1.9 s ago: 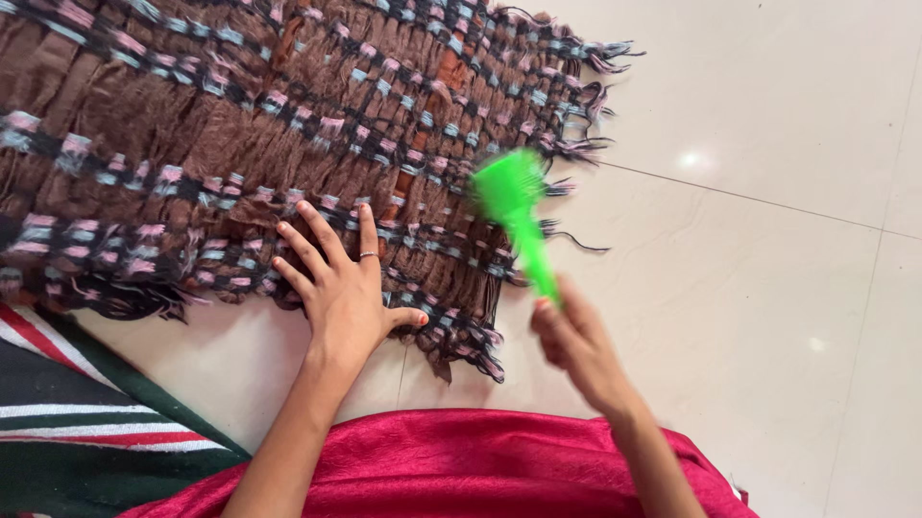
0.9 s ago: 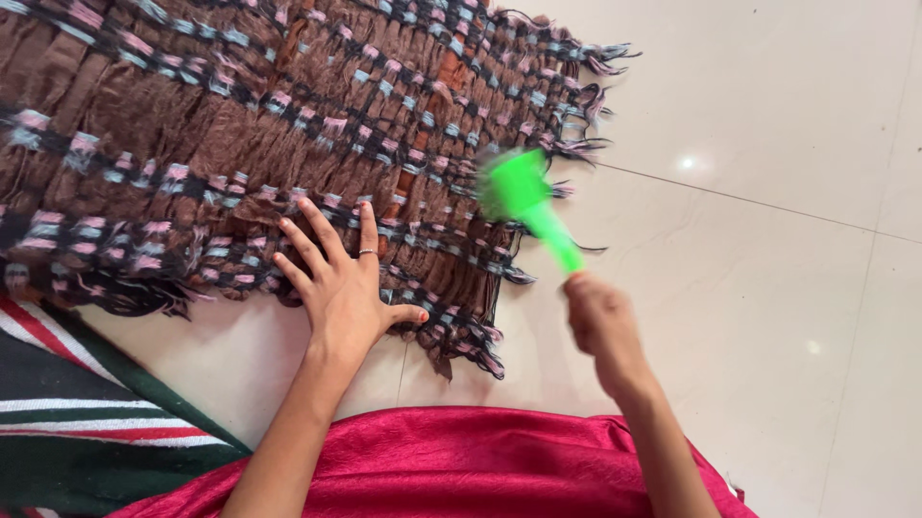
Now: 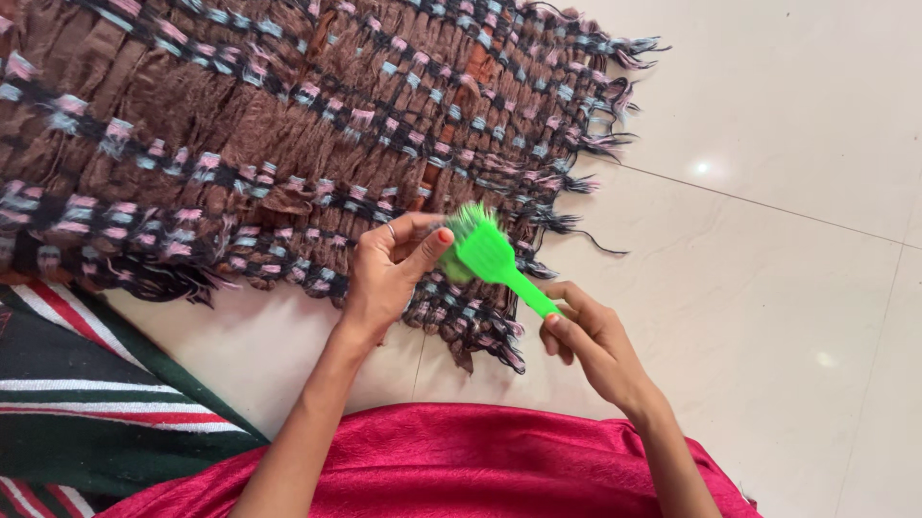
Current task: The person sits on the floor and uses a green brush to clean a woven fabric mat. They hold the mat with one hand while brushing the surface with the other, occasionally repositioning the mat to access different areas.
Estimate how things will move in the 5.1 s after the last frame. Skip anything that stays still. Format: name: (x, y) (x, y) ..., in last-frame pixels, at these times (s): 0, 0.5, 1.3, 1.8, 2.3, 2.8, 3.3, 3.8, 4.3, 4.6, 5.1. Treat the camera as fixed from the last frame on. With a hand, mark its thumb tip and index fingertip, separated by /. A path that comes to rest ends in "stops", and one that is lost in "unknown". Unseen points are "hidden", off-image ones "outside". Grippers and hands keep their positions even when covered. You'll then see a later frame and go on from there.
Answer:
green scrub brush: (511, 278) (607, 226) (601, 228) (657, 224) (668, 228) (677, 225) (537, 242) (516, 252) (600, 224) (704, 228) (688, 228)
brown woven fringed mat: (295, 151) (295, 151) (307, 141) (309, 142) (307, 135) (302, 137) (302, 142) (307, 141) (307, 143) (304, 143) (309, 137)
left hand: (446, 234)/(451, 223) (425, 242)/(424, 185) (434, 315)/(389, 199) (429, 316)/(388, 202) (411, 331)/(391, 196) (410, 325)/(391, 195) (417, 309)/(395, 213) (429, 313)/(402, 200) (427, 322)/(404, 206) (429, 319)/(404, 203) (432, 315)/(408, 198)
right hand: (553, 314)/(529, 306) (617, 271)/(604, 268) (602, 284)/(596, 269) (646, 270)/(638, 264) (661, 261)/(665, 244) (664, 258)/(654, 250) (560, 287)/(560, 254) (546, 305)/(546, 277) (610, 274)/(598, 274) (691, 256)/(674, 278) (673, 259)/(665, 290)

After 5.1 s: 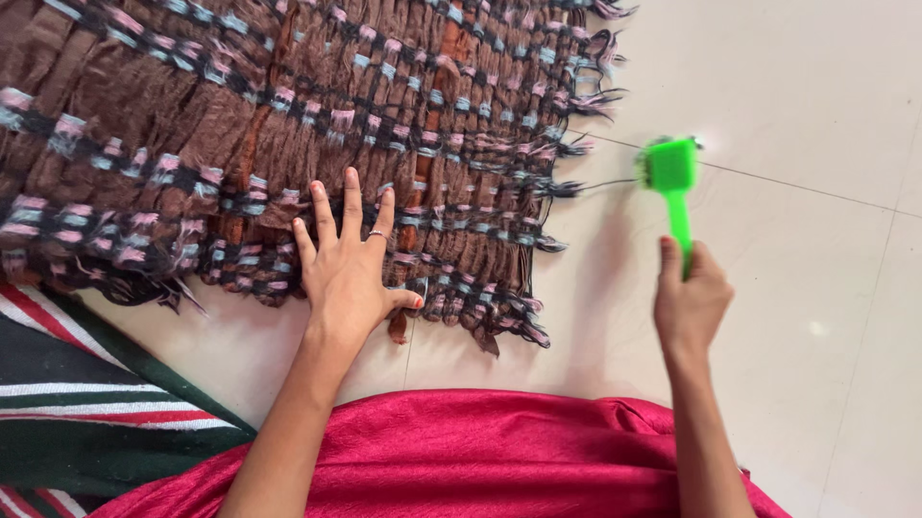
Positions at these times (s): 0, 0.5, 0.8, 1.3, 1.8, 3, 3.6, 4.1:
green scrub brush: (676, 204) (680, 192) (523, 225) (604, 182) (565, 197) (519, 239) (545, 218) (715, 173)
brown woven fringed mat: (281, 132) (275, 137) (286, 172) (285, 161) (289, 159) (290, 158) (288, 163) (271, 169)
left hand: (421, 307)/(388, 190) (418, 294)/(385, 207) (445, 267)/(399, 198) (439, 300)/(392, 174) (440, 296)/(395, 173) (437, 292)/(388, 168) (453, 301)/(470, 212) (444, 293)/(428, 249)
right hand: (662, 237)/(655, 269) (672, 233)/(663, 257) (552, 275)/(543, 292) (615, 245)/(598, 252) (580, 254)/(567, 263) (562, 280)/(557, 291) (573, 274)/(559, 267) (701, 229)/(690, 233)

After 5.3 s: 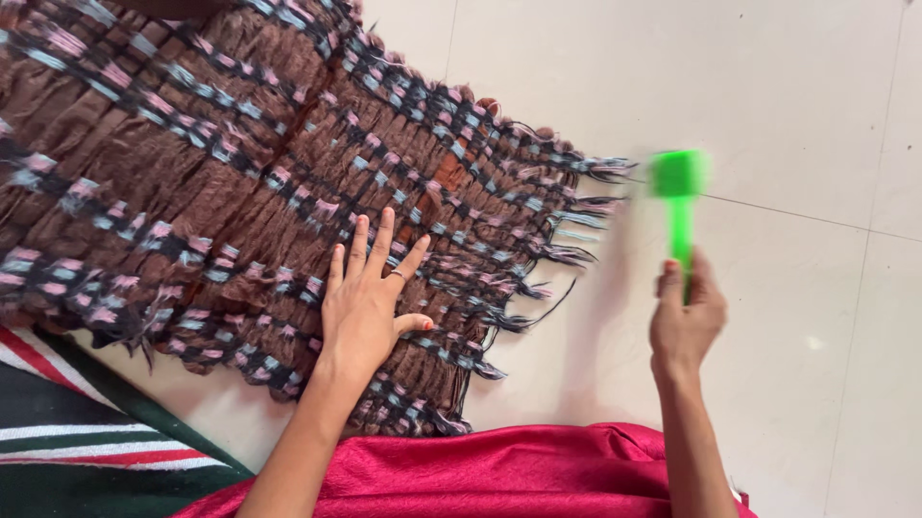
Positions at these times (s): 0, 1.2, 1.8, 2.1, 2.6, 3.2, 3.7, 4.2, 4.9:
green scrub brush: (681, 213) (618, 219) (526, 281) (644, 221) (569, 246) (529, 257) (548, 237) (602, 233) (867, 190)
brown woven fringed mat: (271, 201) (280, 192) (287, 194) (331, 169) (333, 164) (334, 167) (347, 151) (340, 147) (639, 162)
left hand: (431, 327)/(428, 237) (429, 313)/(401, 215) (423, 287)/(400, 216) (404, 290)/(369, 227) (407, 322)/(370, 226) (411, 322)/(371, 226) (415, 293)/(365, 217) (387, 259)/(348, 230) (603, 104)/outside
right hand: (673, 257)/(676, 240) (652, 273)/(640, 263) (569, 318)/(566, 298) (645, 261)/(658, 252) (622, 281)/(604, 284) (565, 289)/(557, 295) (575, 270)/(581, 271) (623, 277)/(623, 279) (837, 247)/(812, 259)

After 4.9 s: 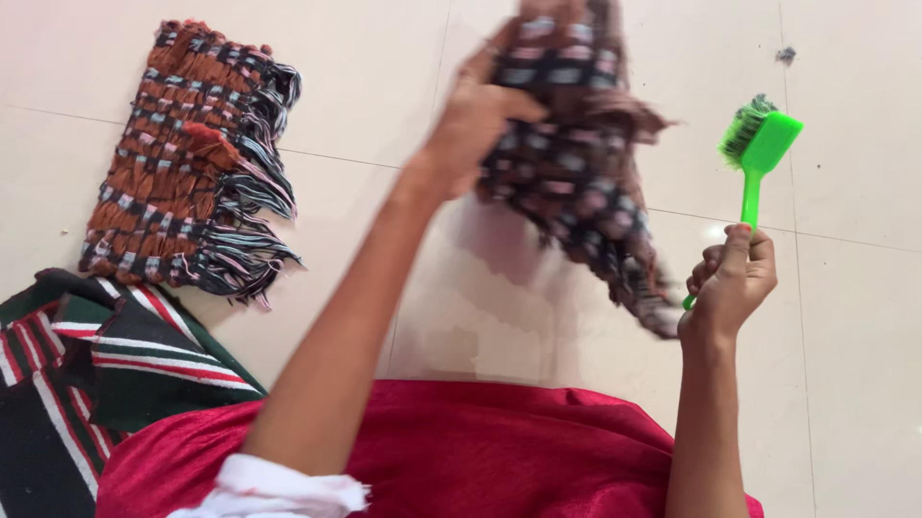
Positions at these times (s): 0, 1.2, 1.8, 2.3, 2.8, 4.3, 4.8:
green scrub brush: (752, 180) (573, 220) (659, 194) (631, 196) (652, 192) (524, 260) (588, 270)
brown woven fringed mat: (569, 158) (418, 179) (459, 187) (459, 189) (450, 182) (485, 176) (492, 189)
left hand: (535, 121)/(532, 32) (447, 240)/(457, 212) (513, 295)/(518, 252) (555, 283)/(568, 279) (361, 212)/(391, 192) (417, 292)/(420, 260) (394, 279)/(397, 246)
right hand: (742, 224)/(729, 237) (578, 248)/(586, 255) (649, 234)/(643, 242) (627, 235)/(622, 242) (646, 230)/(636, 237) (541, 291)/(544, 297) (614, 292)/(608, 300)

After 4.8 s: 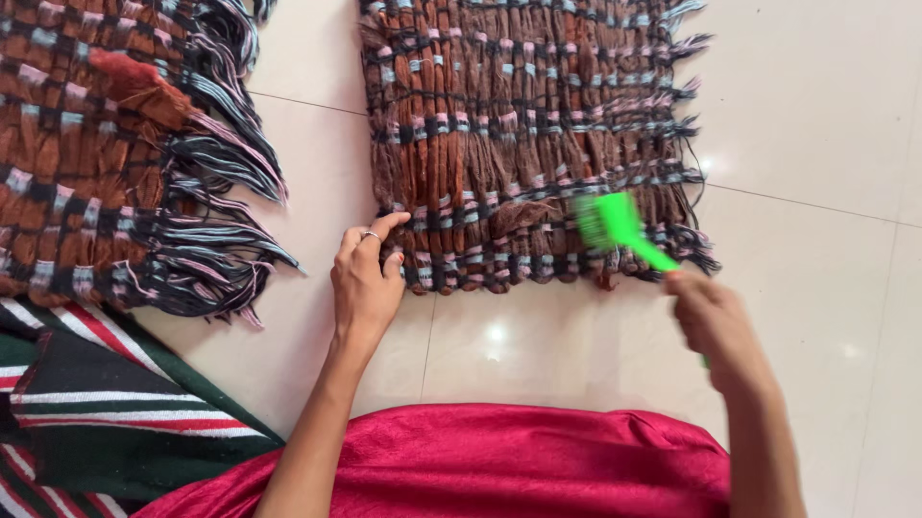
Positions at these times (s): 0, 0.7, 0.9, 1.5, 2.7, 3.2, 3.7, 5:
green scrub brush: (641, 246) (665, 212) (505, 273) (522, 265) (571, 235) (516, 263) (529, 249) (552, 273)
brown woven fringed mat: (530, 137) (525, 138) (529, 153) (507, 177) (511, 179) (490, 230) (493, 225) (454, 185)
left hand: (396, 257)/(400, 215) (414, 256)/(407, 220) (432, 308)/(424, 273) (467, 318)/(428, 193) (488, 312)/(466, 260) (466, 291)/(416, 202) (455, 302)/(404, 181) (369, 215)/(379, 158)
right hand: (675, 280)/(662, 284) (662, 263)/(651, 276) (563, 321)/(550, 329) (566, 310)/(564, 319) (590, 290)/(581, 315) (548, 311)/(541, 332) (551, 314)/(528, 310) (576, 309)/(573, 289)

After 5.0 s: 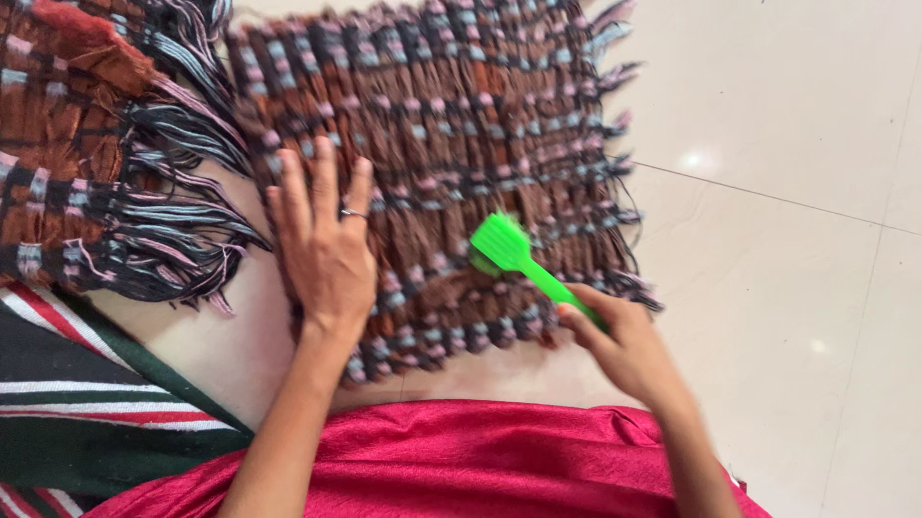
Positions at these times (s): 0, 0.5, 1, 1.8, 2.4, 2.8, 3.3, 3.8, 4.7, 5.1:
green scrub brush: (536, 273) (564, 254) (564, 250) (593, 245) (622, 248) (521, 363) (579, 295) (543, 304) (561, 324) (613, 288)
brown woven fringed mat: (439, 184) (427, 156) (418, 160) (452, 149) (475, 191) (461, 175) (445, 221) (450, 222) (440, 231) (437, 203)
left hand: (353, 213)/(364, 155) (449, 337)/(441, 210) (439, 333)/(431, 204) (369, 249)/(308, 201) (450, 264)/(473, 259) (435, 252)/(446, 231) (420, 285)/(444, 272) (421, 306)/(438, 286) (390, 308)/(422, 284) (429, 278)/(430, 260)
right hand: (558, 309)/(556, 289) (608, 294)/(595, 305) (575, 293)/(582, 306) (595, 285)/(602, 266) (642, 305)/(603, 287) (585, 395)/(539, 350) (611, 335)/(592, 341) (579, 354)/(560, 325) (603, 371)/(581, 325) (625, 338)/(604, 313)

